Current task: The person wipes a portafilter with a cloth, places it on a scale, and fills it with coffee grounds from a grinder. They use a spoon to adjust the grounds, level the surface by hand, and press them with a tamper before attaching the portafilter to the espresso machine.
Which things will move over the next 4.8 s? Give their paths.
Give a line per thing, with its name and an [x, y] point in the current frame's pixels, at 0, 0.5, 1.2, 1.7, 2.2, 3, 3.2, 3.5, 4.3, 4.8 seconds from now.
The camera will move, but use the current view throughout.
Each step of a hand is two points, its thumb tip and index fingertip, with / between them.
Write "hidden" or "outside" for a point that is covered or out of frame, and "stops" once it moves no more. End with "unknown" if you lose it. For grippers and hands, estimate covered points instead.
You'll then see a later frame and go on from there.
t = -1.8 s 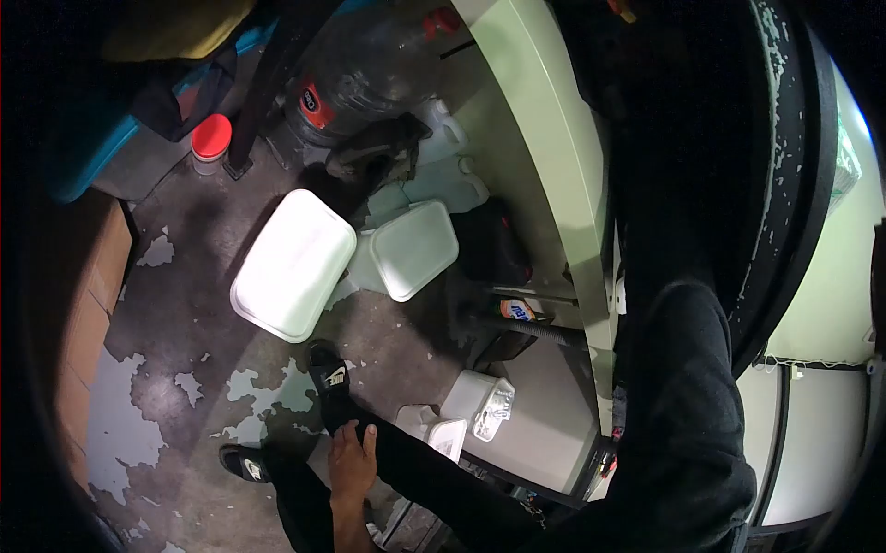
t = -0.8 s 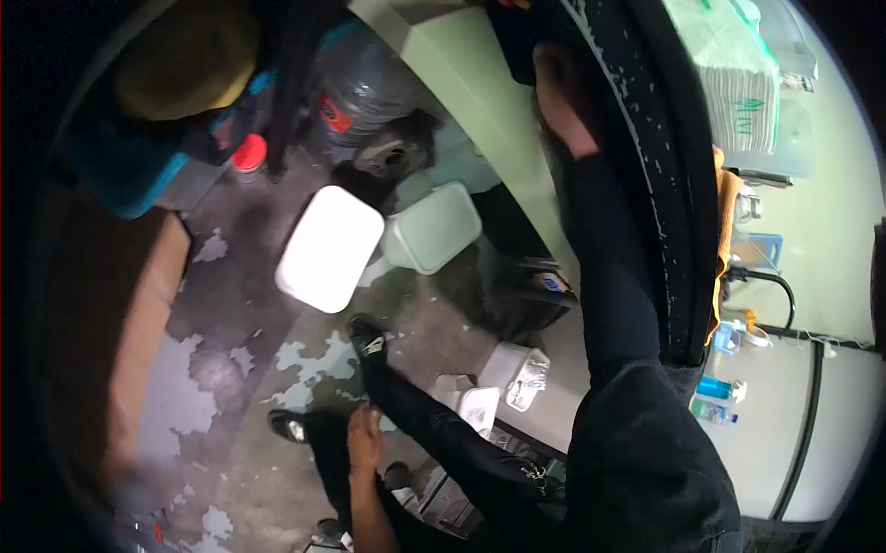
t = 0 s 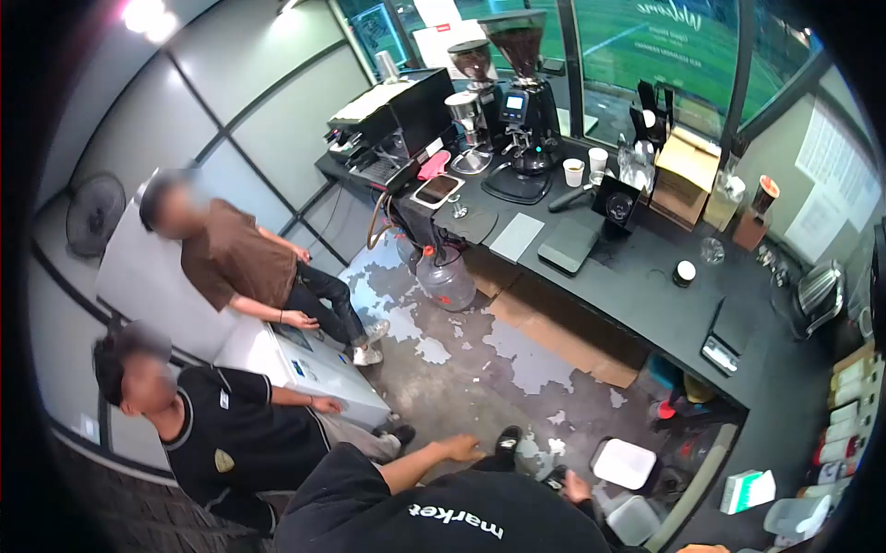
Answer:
round black coffee distributor with white top: [684, 272] [684, 272] [684, 272] [681, 268] [609, 271] [476, 218] [476, 218] [477, 218] [474, 210] [474, 210]
left hand: [485, 458]/[482, 442] [570, 453]/[577, 406] [560, 354]/[560, 354] [559, 358]/[556, 362] [489, 346]/[493, 354] [410, 346]/[421, 354] [400, 309]/[409, 318] [424, 264]/[425, 269] [455, 261]/[456, 262] [456, 194]/[455, 196]
right hand: [566, 472]/[562, 478] [541, 446]/[544, 452] [666, 411]/[663, 403] [671, 283]/[689, 256] [612, 284]/[601, 273] [478, 229]/[477, 210] [477, 229]/[478, 210] [477, 233]/[477, 210] [459, 200]/[457, 206] [457, 233]/[457, 238]

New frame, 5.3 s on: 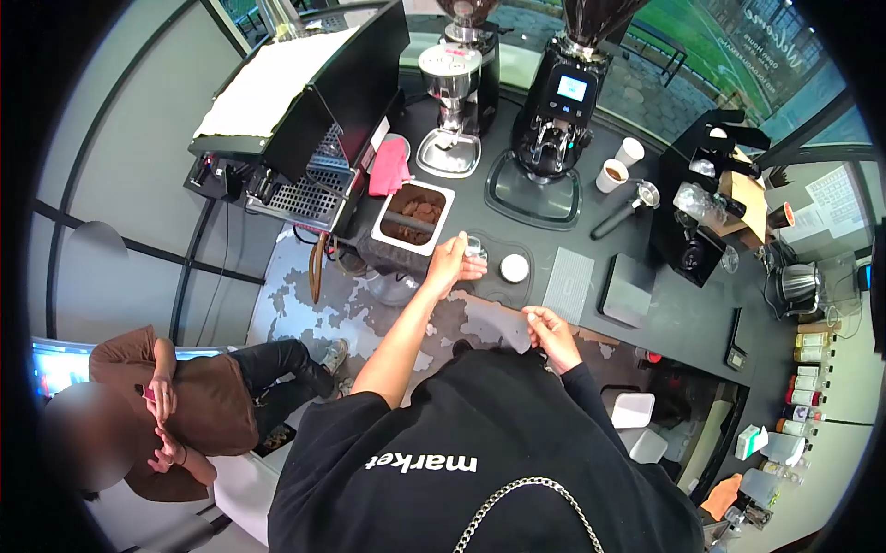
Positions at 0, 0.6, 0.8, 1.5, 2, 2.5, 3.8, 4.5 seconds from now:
metal tamper: [473, 249] [478, 255] [475, 254] [482, 252] [484, 247] [468, 259] [493, 265] [490, 288]
left hand: [463, 232]/[473, 243] [468, 235]/[475, 246] [485, 252]/[481, 254] [483, 256]/[485, 239] [469, 253]/[478, 225] [444, 243]/[458, 252] [493, 288]/[461, 246] [498, 298]/[494, 269]
right hand: [530, 315]/[523, 312] [515, 298]/[509, 295] [509, 284]/[502, 279] [476, 261]/[470, 235] [485, 260]/[476, 232] [476, 278]/[470, 251] [503, 253]/[478, 264] [501, 273]/[480, 287]

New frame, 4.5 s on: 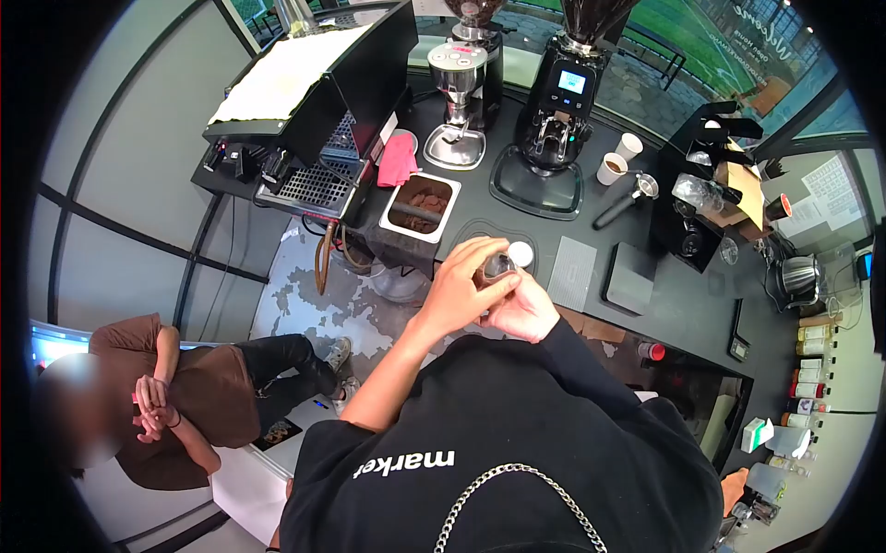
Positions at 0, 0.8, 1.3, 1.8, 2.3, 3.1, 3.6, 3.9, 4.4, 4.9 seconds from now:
metal tamper: [497, 268] [501, 278] [504, 277] [574, 325] [638, 324] [611, 185] [578, 68] [550, 93] hidden hidden
yellow-green cloth: [284, 76] [284, 76] [284, 76] [284, 76] [284, 76] [284, 76] [288, 69] [265, 89] [421, 272] [441, 271]
left hand: [506, 270]/[503, 242] [509, 288]/[512, 265] [481, 277]/[513, 273] [554, 310]/[562, 299] [663, 312]/[644, 254] [457, 240]/[447, 253] [286, 101]/[280, 94] [246, 99]/[245, 112] [375, 244]/[399, 228] [418, 265]/[410, 211]
right hand: [508, 252]/[488, 264] [513, 259]/[494, 267] [494, 293]/[500, 274] [588, 315]/[561, 312] [645, 316]/[651, 331] [609, 221]/[603, 239] [581, 90]/[567, 111] [559, 114]/[551, 137] [413, 295]/[391, 275] [424, 292]/[403, 269]

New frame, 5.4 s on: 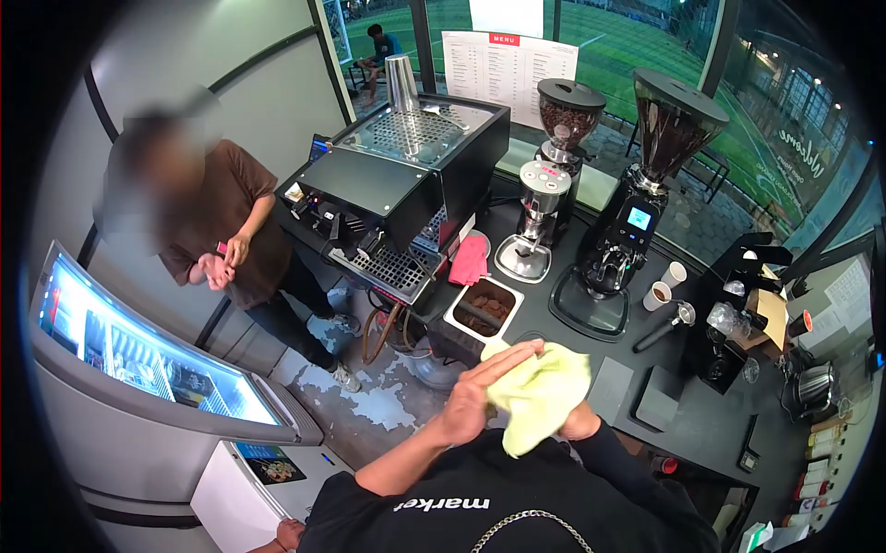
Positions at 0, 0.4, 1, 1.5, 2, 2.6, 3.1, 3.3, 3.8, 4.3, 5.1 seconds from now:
metal tamper: hidden hidden [504, 363] [609, 373] [593, 388] [529, 346] [526, 351] [534, 353] stops
yellow-green cloth: [540, 393] [513, 417] [522, 429] [331, 246] [363, 164] [380, 150] [362, 150] stops
white paper cup of coffee grounds: [658, 296] [658, 296] [658, 296] [658, 296] [658, 296] [658, 296] [658, 296] [658, 296] [658, 296] [659, 285] [657, 273]
left hand: [498, 384]/[527, 343] [491, 395]/[519, 379] [508, 393]/[517, 395] [240, 256]/[277, 193] [388, 128]/[380, 102] [376, 146]/[379, 138] [368, 138]/[371, 114] [376, 134]/[382, 110] [499, 245]/[500, 249] [598, 431]/[584, 443] [540, 454]/[543, 467]
right hand: [522, 403]/[511, 375] [525, 408]/[499, 393] [518, 352]/[513, 375] [646, 371]/[631, 404] [606, 399]/[589, 414] [533, 354]/[535, 337] [521, 368]/[531, 341] [558, 328]/[567, 322] [641, 344]/[659, 329] [651, 284]/[667, 284] [669, 342]/[677, 337]

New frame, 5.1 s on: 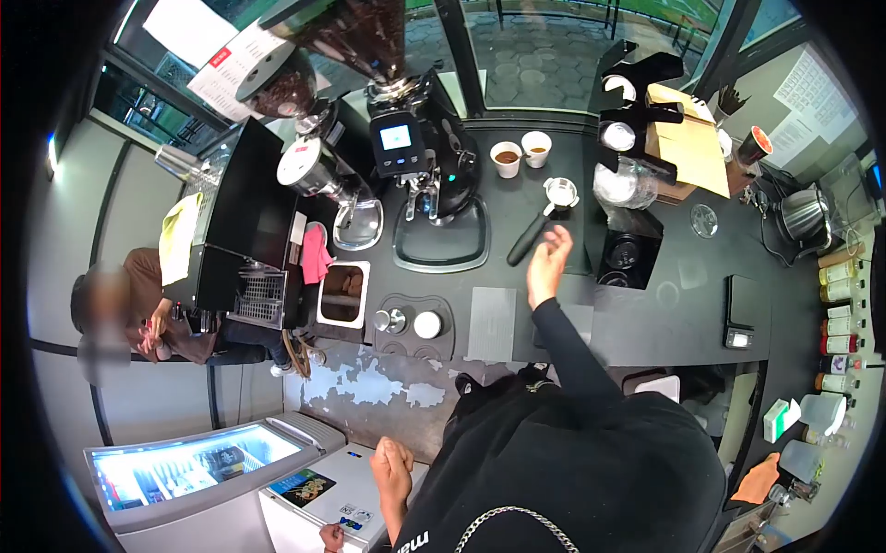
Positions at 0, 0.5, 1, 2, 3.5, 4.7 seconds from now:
portafilter with black handle: [547, 214] [522, 221] [506, 329] [556, 292] [566, 300] [566, 300]
left hand: [387, 442]/[406, 449] [311, 427]/[339, 426] [338, 392]/[342, 392] [562, 356]/[542, 316] [557, 367]/[542, 337] [451, 448]/[438, 447]
right hand: [542, 242]/[557, 228] [528, 208]/[521, 209] [495, 351]/[514, 344] [563, 317]/[569, 296] [627, 322]/[627, 307] [624, 343]/[643, 328]

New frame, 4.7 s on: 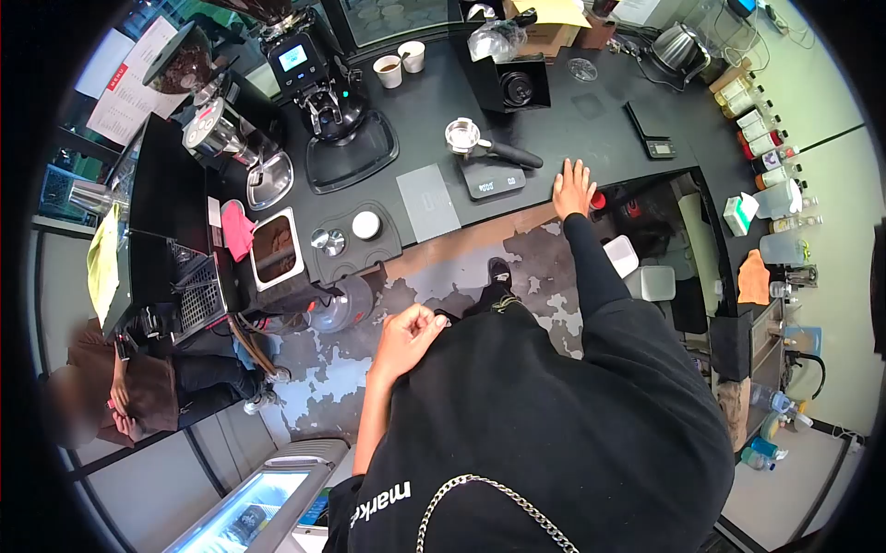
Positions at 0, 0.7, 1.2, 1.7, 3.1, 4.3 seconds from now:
portafilter with black handle: [486, 144] [486, 144] [473, 145] [340, 138] [325, 117] [324, 118]
left hand: [442, 318]/[429, 328] [438, 279]/[435, 282] [495, 224]/[491, 226] [432, 259]/[434, 261] [311, 301]/[317, 302] [342, 264]/[346, 263]
right hand: [557, 177]/[568, 159] [560, 178]/[568, 163] [498, 159]/[500, 147] [360, 160]/[368, 154] [320, 138]/[339, 147] [318, 135]/[334, 146]

